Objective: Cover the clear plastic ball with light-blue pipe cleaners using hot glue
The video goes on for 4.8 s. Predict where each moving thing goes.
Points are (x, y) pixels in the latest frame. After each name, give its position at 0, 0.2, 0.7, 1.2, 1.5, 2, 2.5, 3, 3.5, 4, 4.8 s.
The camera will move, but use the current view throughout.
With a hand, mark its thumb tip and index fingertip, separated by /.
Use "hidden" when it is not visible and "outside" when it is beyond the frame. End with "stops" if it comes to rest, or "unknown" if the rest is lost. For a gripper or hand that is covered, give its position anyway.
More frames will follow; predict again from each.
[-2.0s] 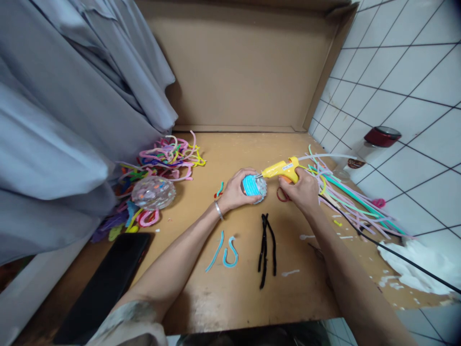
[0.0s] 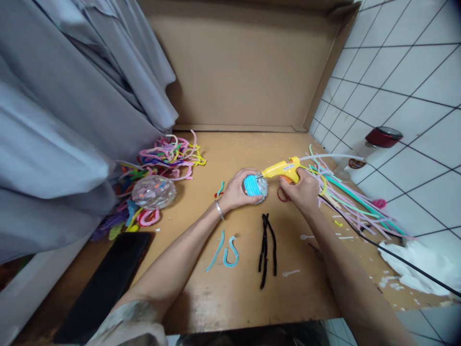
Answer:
yellow hot glue gun: (285, 169) (284, 168) (286, 169) (288, 168) (286, 168) (286, 168) (287, 168) (286, 169) (290, 168) (291, 180) (299, 186)
right hand: (283, 177)/(290, 180) (283, 177)/(290, 180) (283, 178)/(294, 182) (284, 177)/(293, 181) (284, 178)/(292, 181) (284, 178)/(292, 182) (285, 177)/(293, 181) (284, 177)/(292, 181) (287, 175)/(296, 180) (289, 185)/(299, 185) (268, 185)/(258, 180)

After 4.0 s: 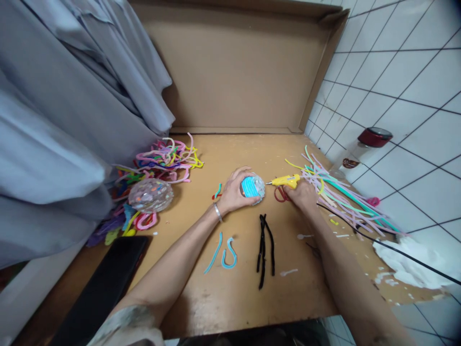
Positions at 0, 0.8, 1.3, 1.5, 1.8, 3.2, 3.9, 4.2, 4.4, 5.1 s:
right hand: (286, 185)/(295, 185) (264, 186)/(255, 181) (264, 186)/(255, 183) (265, 186)/(255, 184) (264, 187)/(255, 185) (264, 189)/(253, 184) (263, 193)/(252, 182) (258, 195)/(250, 188) (257, 193)/(253, 194) (258, 192)/(254, 196)

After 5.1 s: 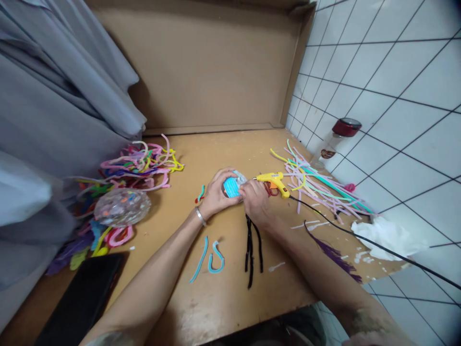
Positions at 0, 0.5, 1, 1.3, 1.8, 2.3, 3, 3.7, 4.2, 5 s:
straight light-blue pipe cleaner: (202, 259) (202, 259) (202, 259) (202, 259) (189, 254) (241, 176) (253, 171) (243, 173) (238, 176) (240, 177)
right hand: (241, 191)/(238, 195) (243, 191)/(235, 187) (222, 222)/(220, 227) (210, 241)/(201, 243) (206, 242)/(207, 246) (241, 194)/(241, 201) (250, 186)/(255, 176) (256, 176)/(250, 173) (252, 190)/(238, 185) (248, 184)/(241, 186)

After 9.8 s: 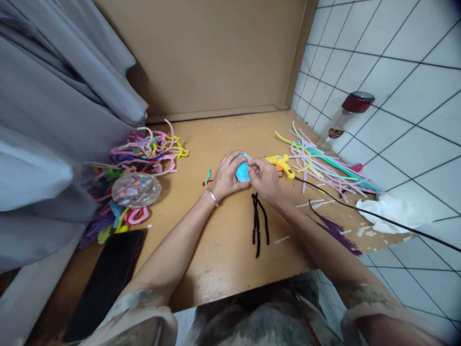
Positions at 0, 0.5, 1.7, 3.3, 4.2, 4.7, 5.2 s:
straight light-blue pipe cleaner: (248, 160) (254, 172) (253, 173) (254, 173) (253, 176) (251, 173) (250, 173)
right hand: (249, 170)/(245, 167) (251, 179)/(245, 174) (286, 291)/(279, 279) unknown

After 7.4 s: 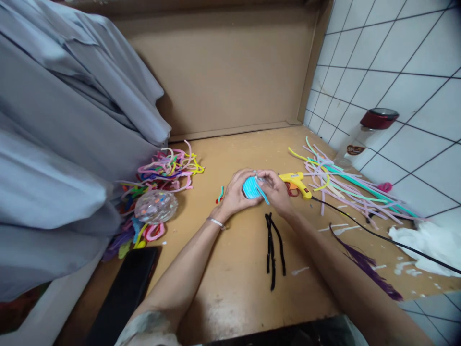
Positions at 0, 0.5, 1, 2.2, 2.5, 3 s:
straight light-blue pipe cleaner: (262, 191) (262, 191) (262, 189) (254, 184) (255, 183) (260, 180)
left hand: (260, 198)/(257, 176) (260, 198)/(255, 174) (260, 198)/(255, 176) (255, 194)/(248, 174) stops
right hand: (257, 182)/(259, 177) (256, 182)/(259, 177) (257, 182)/(260, 176) (267, 177)/(270, 171) (260, 184)/(262, 175) (265, 185)/(262, 180)

